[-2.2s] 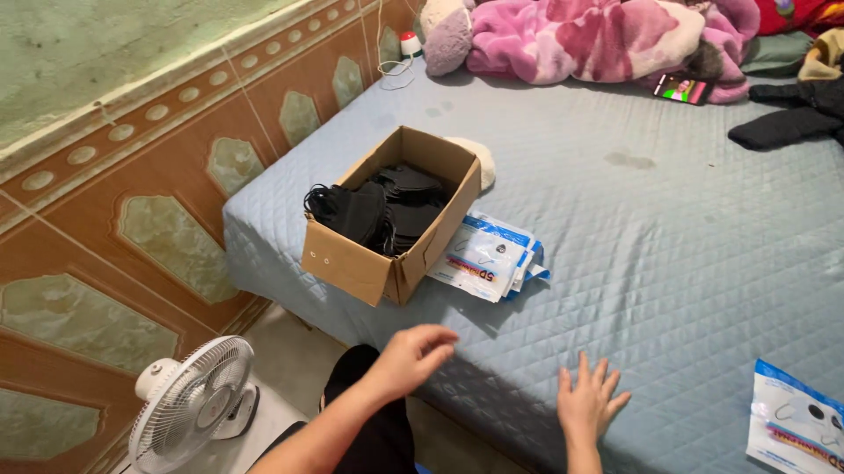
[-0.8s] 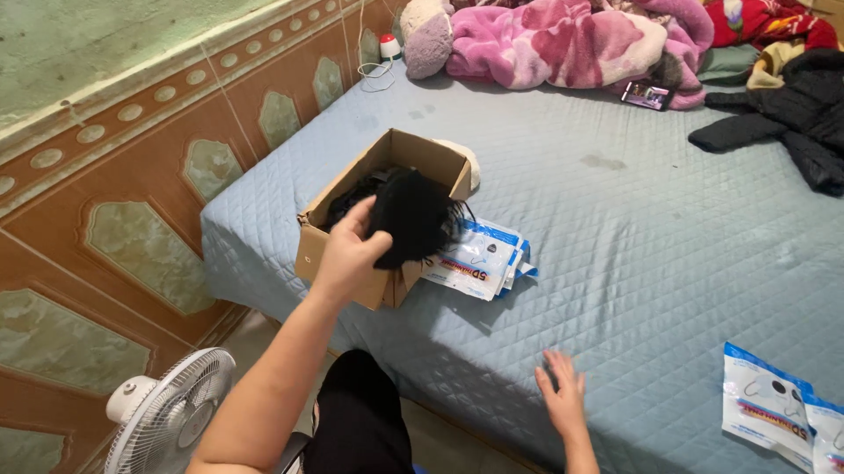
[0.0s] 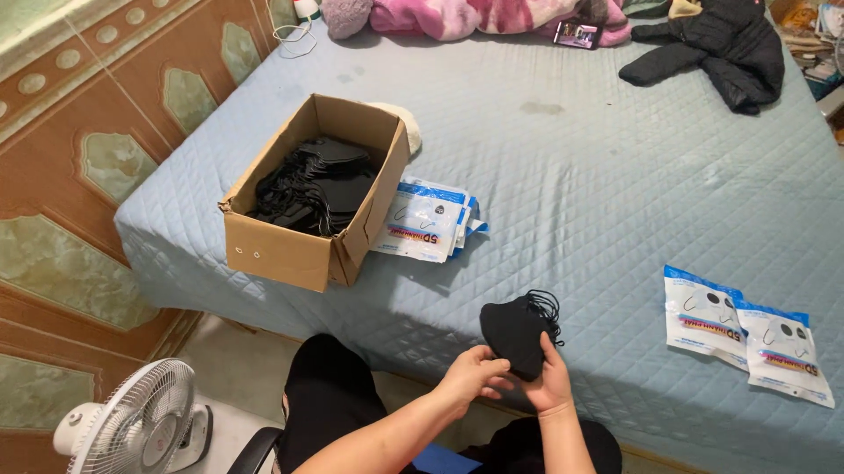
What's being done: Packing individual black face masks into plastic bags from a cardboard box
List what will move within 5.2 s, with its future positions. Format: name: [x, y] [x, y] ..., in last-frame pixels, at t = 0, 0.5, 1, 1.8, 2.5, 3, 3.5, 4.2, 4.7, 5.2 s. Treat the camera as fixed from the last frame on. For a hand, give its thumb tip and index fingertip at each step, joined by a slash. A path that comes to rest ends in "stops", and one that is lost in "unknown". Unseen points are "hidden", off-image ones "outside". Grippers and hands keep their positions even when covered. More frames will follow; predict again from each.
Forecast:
stack of black face masks: [516, 333] [550, 313] [539, 303] [541, 309] [564, 313] [558, 315] [555, 315] [555, 318] stops
black face mask: hidden hidden hidden hidden hidden hidden hidden hidden [529, 290] [490, 296]
left hand: [508, 362]/[504, 362] [428, 317]/[429, 299] [392, 280]/[403, 264] [509, 312]/[503, 293] [465, 296]/[466, 285] [484, 299]/[481, 280] [506, 265]/[516, 254] [517, 309]/[515, 299] [492, 288]/[493, 284] [460, 291]/[465, 284]
right hand: [542, 334]/[512, 329] [564, 315]/[549, 303] [556, 304]/[540, 298] [549, 317]/[541, 309] [579, 323]/[570, 314] [572, 324]/[560, 314] [565, 326]/[556, 316] [556, 327]/[552, 315] [558, 330]/[556, 319] [566, 331]/[563, 322]

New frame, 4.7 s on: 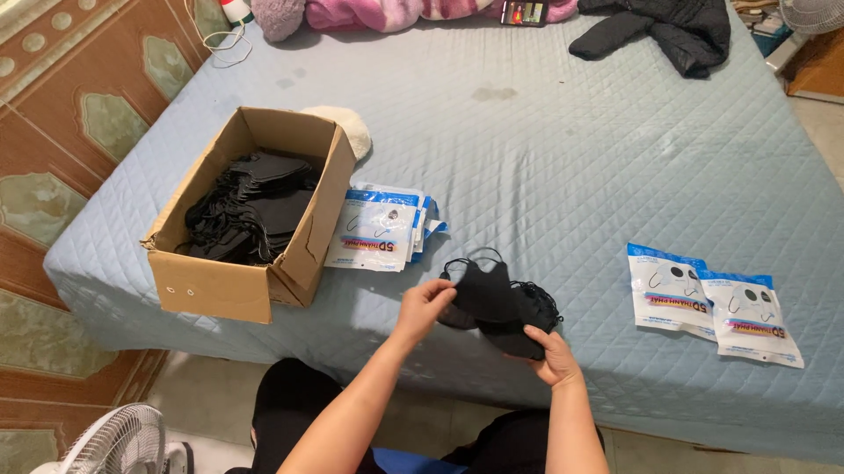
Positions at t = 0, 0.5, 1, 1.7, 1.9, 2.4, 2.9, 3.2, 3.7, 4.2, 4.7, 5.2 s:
stack of black face masks: [524, 324] [521, 321] [509, 319] [499, 325] [505, 321] [502, 324] [521, 320] [524, 318] [509, 321] stops
black face mask: [485, 292] [449, 301] [449, 302] [449, 302] [449, 302] [449, 302] hidden hidden hidden hidden hidden hidden
black face mask: hidden hidden hidden hidden hidden hidden [468, 294] [448, 294] stops
left hand: [451, 292]/[453, 287] [421, 297]/[426, 289] [423, 302]/[426, 284] [445, 332]/[436, 291] [445, 332]/[438, 298] [468, 324]/[457, 300] [441, 293]/[441, 289] [424, 295]/[425, 293] [427, 301]/[431, 291] [428, 298]/[427, 283] [469, 319]/[462, 296] [458, 315]/[455, 314]
right hand: [522, 327]/[520, 315] [531, 327]/[528, 317] [519, 326]/[512, 318] [505, 331]/[494, 328] [514, 327]/[502, 318] [505, 332]/[504, 315] [518, 327]/[509, 323] [529, 324]/[524, 317] [519, 326]/[506, 319] [514, 323]/[505, 323] [506, 325]/[499, 324] [511, 323]/[507, 324]

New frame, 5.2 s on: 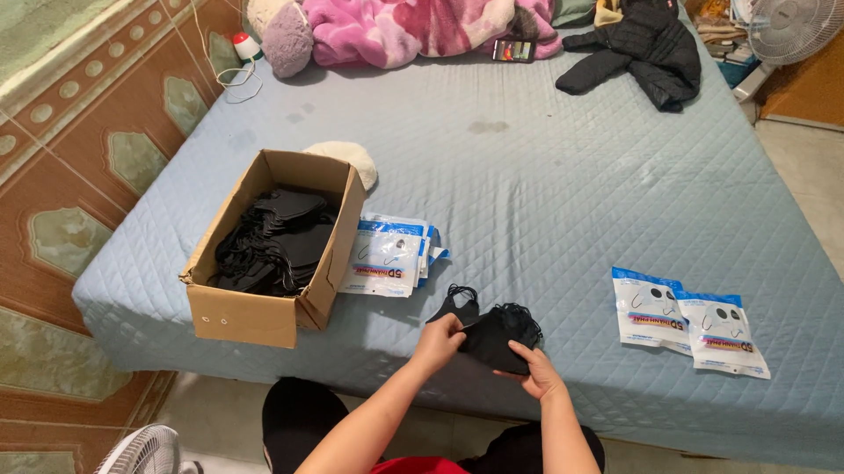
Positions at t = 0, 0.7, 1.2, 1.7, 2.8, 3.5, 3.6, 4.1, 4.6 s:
black face mask: [491, 337] [456, 325] [456, 323] [453, 317] [453, 317] hidden hidden hidden hidden
black face mask: hidden hidden hidden hidden [484, 338] [450, 321] stops
left hand: [461, 336]/[458, 335] [431, 324]/[433, 312] [431, 324]/[433, 314] [428, 320]/[429, 307] [457, 335]/[457, 336] [429, 324]/[429, 318] [431, 327]/[430, 320] [430, 327]/[421, 315] [465, 341]/[461, 324]
right hand: [508, 342]/[505, 343] [524, 344]/[521, 337] [516, 344]/[506, 340] [510, 346]/[503, 343] [503, 347]/[495, 343] [511, 341]/[510, 337] [510, 343]/[509, 337] [510, 343]/[507, 339] [503, 347]/[501, 338]

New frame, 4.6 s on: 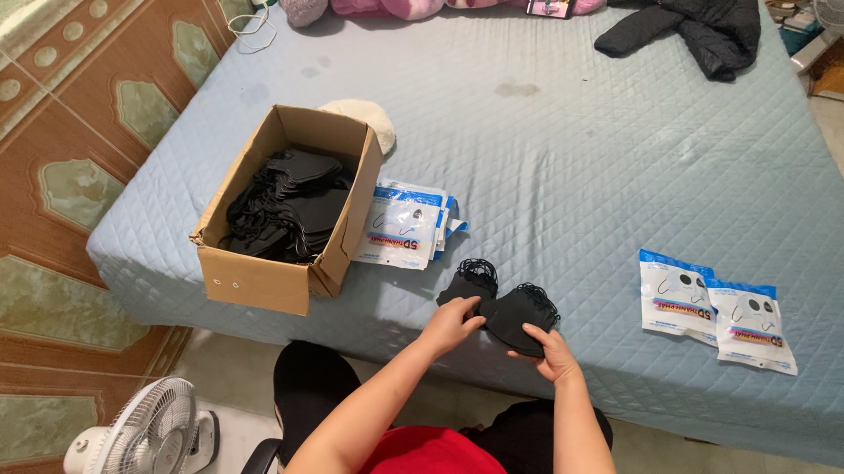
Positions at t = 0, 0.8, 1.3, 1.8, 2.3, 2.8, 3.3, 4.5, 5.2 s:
black face mask: hidden [486, 292] [468, 294] [469, 297] [470, 294] [470, 294] [470, 294] hidden hidden
black face mask: hidden hidden hidden hidden hidden hidden [506, 321] [470, 299] [470, 295]
left hand: [482, 318]/[480, 300] [457, 294]/[459, 283] [440, 298]/[444, 290] [445, 301]/[449, 292] [445, 301]/[448, 291] [478, 310]/[475, 298] [478, 318]/[472, 310] [445, 297]/[444, 292] [446, 298]/[445, 292]
right hand: [521, 325]/[519, 317] [535, 321]/[528, 321] [541, 324]/[532, 322] [524, 324]/[518, 326] [526, 322]/[519, 322] [521, 325]/[517, 319] [518, 324]/[516, 317] [529, 319]/[521, 320] [528, 322]/[522, 320]

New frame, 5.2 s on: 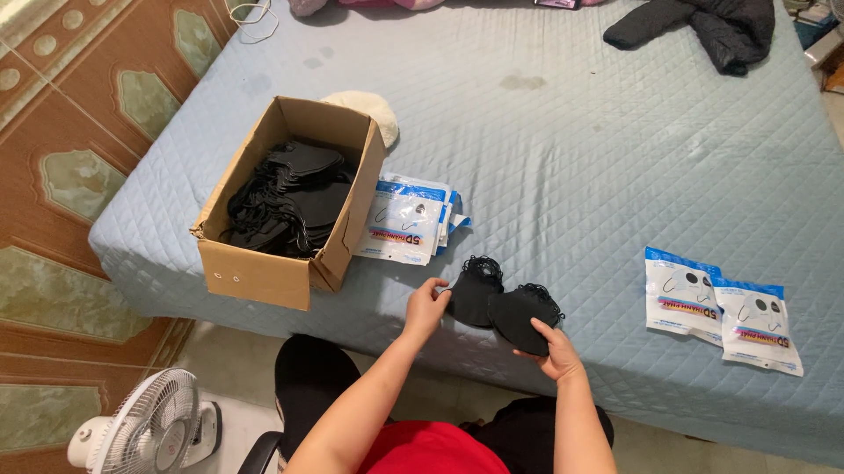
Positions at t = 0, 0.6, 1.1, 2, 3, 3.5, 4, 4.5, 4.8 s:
stack of black face masks: [524, 320] [519, 320] [533, 320] [525, 319] [527, 319] [524, 319] [520, 320] [536, 320] [543, 315]
black face mask: hidden hidden [498, 304] [474, 296] [474, 294] [474, 294] [474, 294] hidden hidden
black face mask: hidden hidden hidden hidden hidden hidden hidden [494, 298] [473, 296]
left hand: [449, 294]/[448, 287] [489, 311]/[484, 294] [465, 294]/[466, 288] [447, 295]/[447, 288] [457, 321]/[449, 283] [464, 317]/[452, 278] [487, 317]/[486, 301] [464, 290]/[462, 286] [444, 292]/[441, 291]
right hand: [531, 319]/[524, 317] [523, 321]/[520, 312] [535, 312]/[524, 312] [530, 315]/[523, 320] [536, 314]/[527, 316] [530, 317]/[524, 316] [523, 318]/[519, 315] [536, 316]/[529, 315] [549, 311]/[541, 312]

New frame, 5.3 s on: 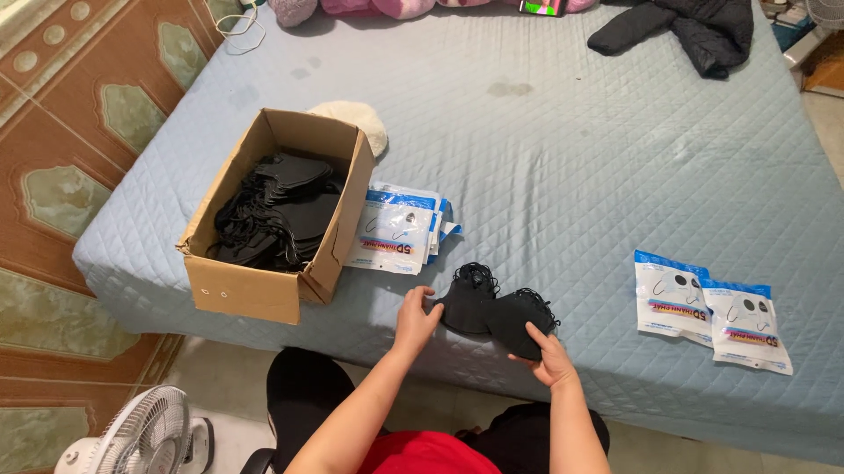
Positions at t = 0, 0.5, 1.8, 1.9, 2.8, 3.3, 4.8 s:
black face mask: hidden hidden [506, 327] [499, 327] [468, 307] stops
left hand: [442, 308]/[433, 296] [461, 333]/[449, 286] [480, 323]/[482, 315] [477, 319]/[478, 313] [440, 302]/[445, 302] [449, 308]/[444, 286] [480, 285]/[483, 272]

